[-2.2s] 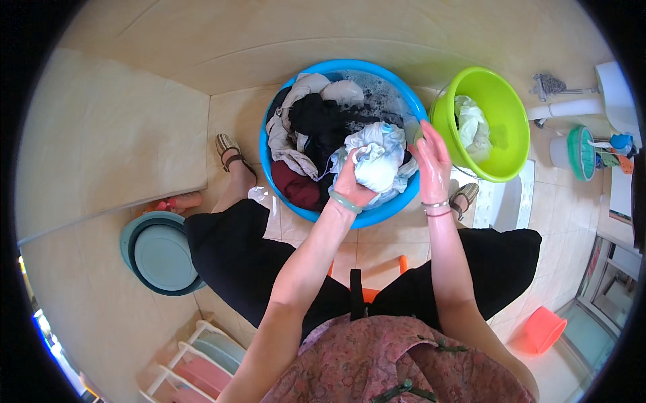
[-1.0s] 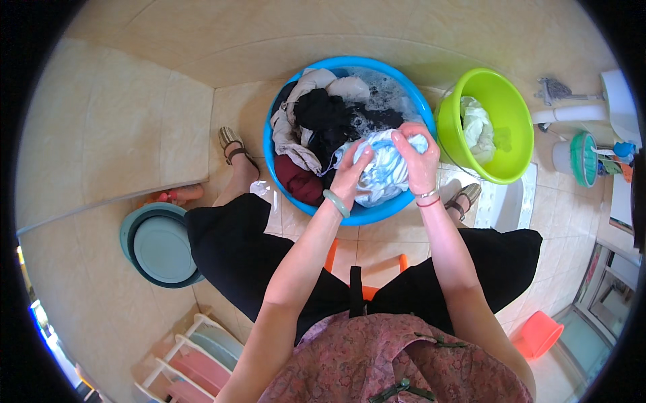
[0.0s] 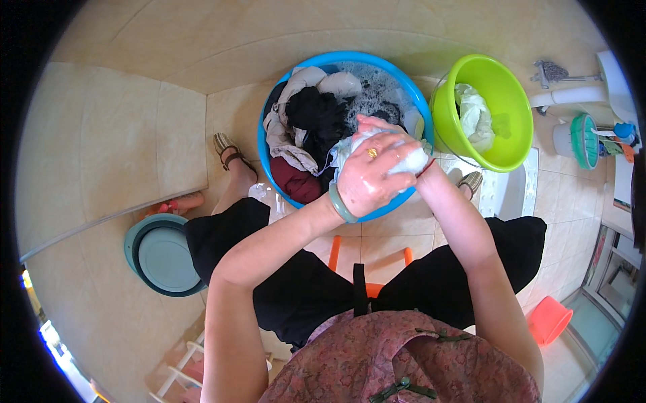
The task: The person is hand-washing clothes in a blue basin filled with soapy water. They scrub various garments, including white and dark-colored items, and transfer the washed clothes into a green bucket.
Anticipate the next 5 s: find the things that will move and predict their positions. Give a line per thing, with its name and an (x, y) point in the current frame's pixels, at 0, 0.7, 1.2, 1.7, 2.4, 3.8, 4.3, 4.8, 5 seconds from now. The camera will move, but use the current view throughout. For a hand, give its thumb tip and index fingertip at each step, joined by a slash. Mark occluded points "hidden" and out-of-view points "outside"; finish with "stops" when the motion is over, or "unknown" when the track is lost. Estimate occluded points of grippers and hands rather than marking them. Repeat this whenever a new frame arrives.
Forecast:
white and blue patterned garment: (396, 154) (372, 166) (372, 158) (384, 137) (484, 114) (466, 96) stops
black garment: (312, 108) (312, 108) (312, 108) (312, 108) (312, 108) (367, 99) (365, 100) (354, 118) (356, 114)
left hand: (398, 184)/(408, 177) (391, 207)/(395, 201) (383, 198)/(392, 196) (349, 115)/(370, 120) (486, 105)/(470, 88) (369, 94)/(374, 89) (338, 103)/(323, 89) (354, 118)/(343, 109) (346, 103)/(354, 109)
right hand: (375, 120)/(359, 127) (341, 146)/(355, 161) (360, 132)/(364, 150) (425, 106)/(402, 107) (488, 126)/(474, 122) (351, 126)/(363, 96) (386, 109)/(400, 80) (367, 131)/(364, 113) (373, 118)/(368, 101)

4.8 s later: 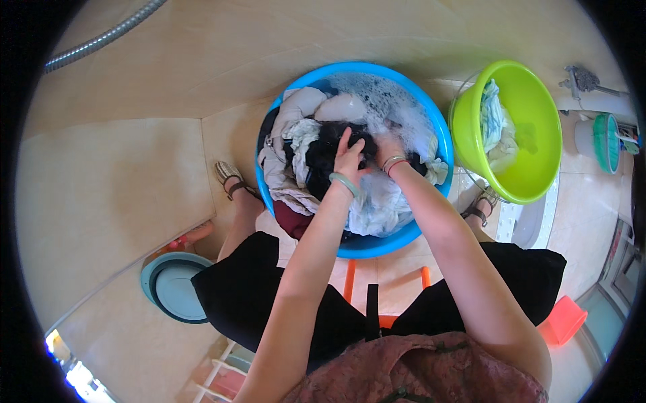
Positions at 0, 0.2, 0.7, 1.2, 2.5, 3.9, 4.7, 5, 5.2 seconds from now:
black garment: (353, 143) (355, 143) (361, 164) (350, 172) (350, 170) (347, 148) (350, 163) (340, 171) (343, 164)
left hand: (353, 145)/(340, 133) (342, 131)/(353, 131) (329, 143)/(356, 140) (325, 149)/(340, 140) (338, 132)/(358, 126) (335, 138)/(332, 131) (327, 133)/(348, 133) (322, 132)/(340, 131) (328, 134)/(344, 136)
right hand: (370, 150)/(364, 130) (375, 142)/(367, 123) (318, 219)/(317, 192) (338, 161)/(345, 159) (330, 223)/(325, 209) (368, 148)/(360, 141) (311, 211)/(314, 199) (323, 176)/(331, 170) (346, 145)/(354, 141)

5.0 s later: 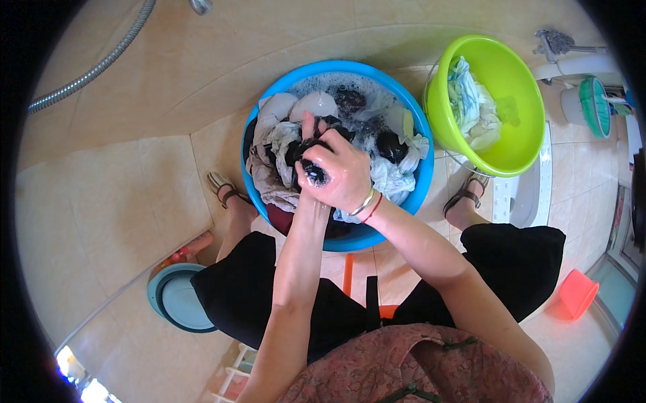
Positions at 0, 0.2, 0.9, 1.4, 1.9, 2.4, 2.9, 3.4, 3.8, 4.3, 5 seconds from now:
black garment: (318, 159) (323, 154) (342, 138) (337, 135) (356, 152) (353, 173) (348, 177) (364, 186) (368, 190) (366, 160) (439, 114)
left hand: (306, 126)/(323, 124) (312, 128)/(327, 128) (339, 131)/(329, 123) (317, 130)/(332, 124) (325, 146)/(349, 135) (310, 160)/(353, 150) (371, 187)/(356, 186) (391, 235)/(394, 234) (392, 238)/(397, 236) (347, 165)/(341, 164) (429, 109)/(417, 89)
right hand: (304, 167)/(311, 160) (327, 136)/(334, 131) (355, 143)/(347, 127) (344, 150)/(340, 139) (376, 124)/(362, 112) (356, 153)/(360, 143) (364, 141)/(347, 148) (355, 170)/(329, 151) (323, 173)/(337, 185) (373, 120)/(352, 137) (477, 115)/(454, 100)

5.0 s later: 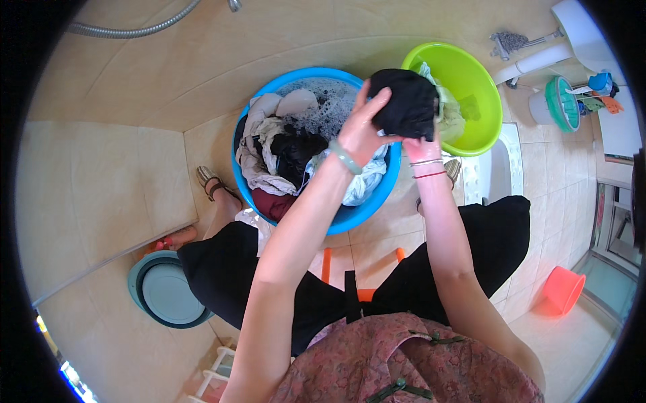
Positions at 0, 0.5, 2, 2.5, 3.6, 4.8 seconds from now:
black garment: (404, 103) (443, 114) stops
light blue and cream garment: (369, 116) (369, 116) (358, 79) (324, 131) (329, 143) (312, 134)
left hand: (389, 87)/(384, 81) (410, 118)/(411, 109) (308, 125)/(323, 121) (295, 139)/(295, 128) (313, 144)/(312, 140) (305, 125)/(321, 121)
right hand: (437, 103)/(417, 93) (461, 116)/(448, 102) (404, 25)/outside (348, 122)/(358, 113) (325, 139)/(329, 126) (297, 156)/(301, 141)

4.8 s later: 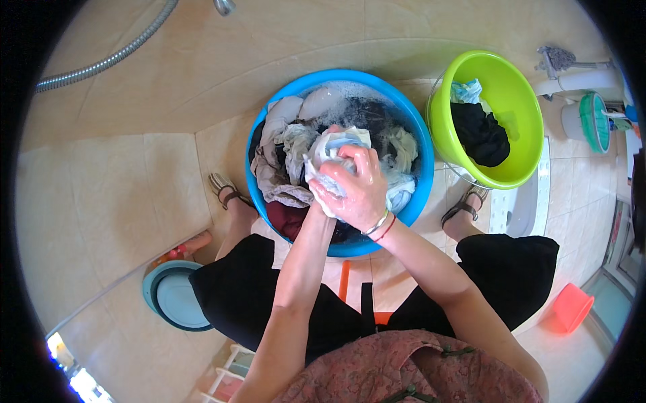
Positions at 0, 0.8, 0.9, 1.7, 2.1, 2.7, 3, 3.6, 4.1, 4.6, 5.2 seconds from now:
light blue and cream garment: (337, 161) (347, 154) (346, 154) (340, 147) (336, 156) (327, 161) (351, 170) (354, 175) (355, 171) (318, 160) (330, 163)
left hand: (327, 141)/(344, 137) (338, 155)/(320, 133) (337, 155)/(320, 133) (326, 132)/(335, 127) (335, 138)/(345, 138) (317, 147)/(325, 148) (313, 152)/(321, 149) (318, 186)/(308, 168) (333, 184)/(333, 176) (272, 141)/(274, 128) (296, 152)/(289, 118)
right hand: (318, 186)/(324, 172) (355, 155)/(357, 133) (354, 155)/(356, 133) (340, 157)/(342, 145) (309, 208)/(309, 182) (327, 165)/(335, 158) (369, 141)/(375, 140) (376, 157)/(366, 149) (379, 171)/(374, 161) (377, 160)/(382, 152) (352, 191)/(354, 169)

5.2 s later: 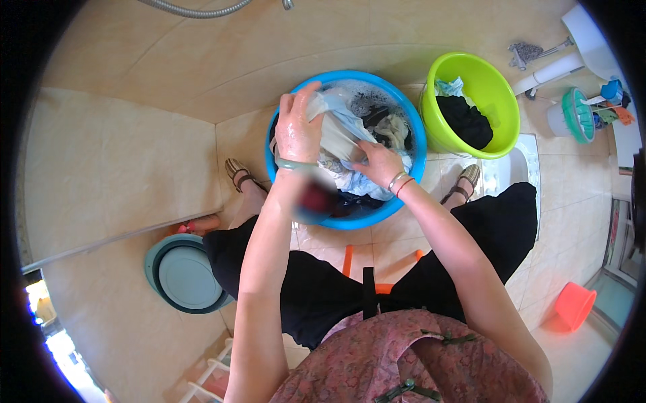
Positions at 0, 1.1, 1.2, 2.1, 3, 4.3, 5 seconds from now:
light blue and cream garment: (340, 131) (365, 115) (365, 111) (367, 111) (356, 127) (360, 119) (355, 144)
left hand: (316, 115)/(315, 86) (358, 95)/(356, 88) (354, 86)/(349, 78) (292, 87)/(291, 81) (359, 147)/(355, 137) (362, 152)/(358, 136) (328, 117)/(362, 114)
right hand: (356, 162)/(359, 145) (387, 78)/(377, 63) (385, 88)/(384, 57) (385, 96)/(393, 80) (368, 143)/(367, 141) (375, 137)/(373, 121) (372, 173)/(361, 163)

